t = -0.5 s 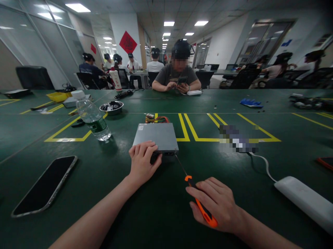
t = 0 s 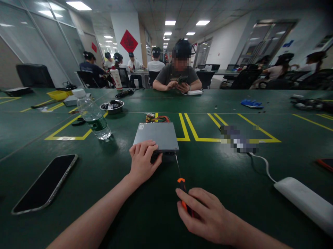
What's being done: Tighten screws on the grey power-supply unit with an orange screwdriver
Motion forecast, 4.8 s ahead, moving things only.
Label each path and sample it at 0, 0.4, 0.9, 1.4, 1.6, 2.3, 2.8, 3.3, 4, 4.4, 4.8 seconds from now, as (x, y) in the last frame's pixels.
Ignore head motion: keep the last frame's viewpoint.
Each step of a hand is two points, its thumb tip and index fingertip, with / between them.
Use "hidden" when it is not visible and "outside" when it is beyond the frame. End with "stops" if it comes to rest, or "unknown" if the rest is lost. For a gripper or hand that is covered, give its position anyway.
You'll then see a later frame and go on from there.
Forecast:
right hand: (186, 206)/(180, 208) (183, 220)/(176, 209) (183, 232)/(174, 214) (184, 228)/(173, 214) (185, 213)/(183, 212) (181, 239)/(177, 214) (183, 230)/(179, 213) (178, 226)/(176, 212) (180, 223)/(170, 212) (178, 225)/(172, 211) (182, 222)/(174, 211)

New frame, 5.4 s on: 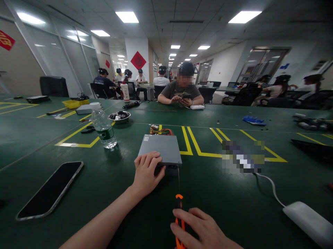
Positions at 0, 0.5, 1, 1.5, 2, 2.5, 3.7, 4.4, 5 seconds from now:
right hand: (182, 241)/(174, 228) (182, 241)/(175, 227) (185, 242)/(178, 228) (182, 242)/(181, 227) (183, 247)/(183, 229) outside/(180, 229) (180, 243)/(173, 228) (182, 247)/(181, 232) outside/(179, 228)

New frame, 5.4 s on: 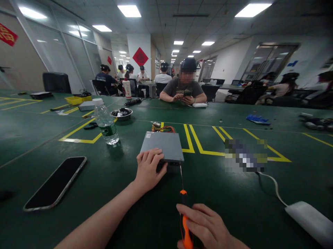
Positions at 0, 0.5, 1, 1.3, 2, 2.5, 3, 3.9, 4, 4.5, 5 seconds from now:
orange and black screwdriver: (184, 199) (185, 199) (184, 199) (182, 199) (183, 199) (183, 199) (183, 200) (174, 199) (173, 198) (168, 199) (170, 202)
right hand: (185, 245)/(184, 226) (184, 244)/(181, 224) (185, 247)/(183, 223) (183, 244)/(178, 223) (184, 245)/(177, 222) (183, 244)/(178, 221) (186, 247)/(186, 227) (179, 242)/(172, 224) (178, 245)/(171, 226) outside/(164, 225) (168, 248)/(163, 228)

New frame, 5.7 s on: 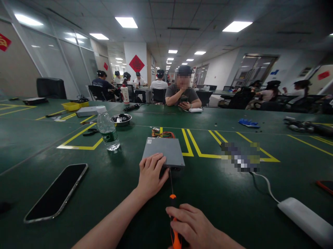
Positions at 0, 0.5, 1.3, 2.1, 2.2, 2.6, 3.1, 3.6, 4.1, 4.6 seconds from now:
right hand: (172, 242)/(170, 227) (177, 235)/(171, 228) (178, 245)/(174, 231) outside/(173, 230) (175, 247)/(168, 229) (176, 248)/(170, 231) outside/(168, 229) outside/(170, 232) outside/(173, 233) outside/(172, 235)

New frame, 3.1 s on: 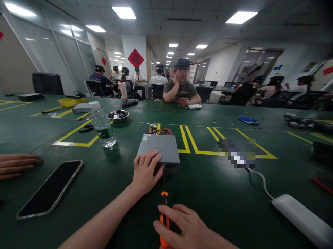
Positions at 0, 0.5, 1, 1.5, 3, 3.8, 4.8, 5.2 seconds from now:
orange and black screwdriver: (164, 200) (166, 200) (167, 199) (165, 199) (167, 199) (168, 200) (170, 203) (195, 179)
right hand: outside/(159, 225) (164, 247)/(161, 228) (165, 247)/(164, 230) (162, 248)/(163, 231) (165, 212)/(166, 211) (169, 198)/(163, 203) (172, 203)/(166, 203) (200, 203)/(194, 189)

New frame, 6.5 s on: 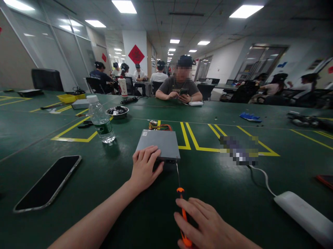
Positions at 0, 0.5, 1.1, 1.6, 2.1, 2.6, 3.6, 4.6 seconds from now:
right hand: (182, 231)/(177, 220) (176, 248)/(172, 218) (180, 244)/(172, 222) (178, 244)/(170, 223) (178, 244)/(170, 224) (176, 242)/(170, 220) (175, 243)/(169, 224) (175, 240)/(172, 224)

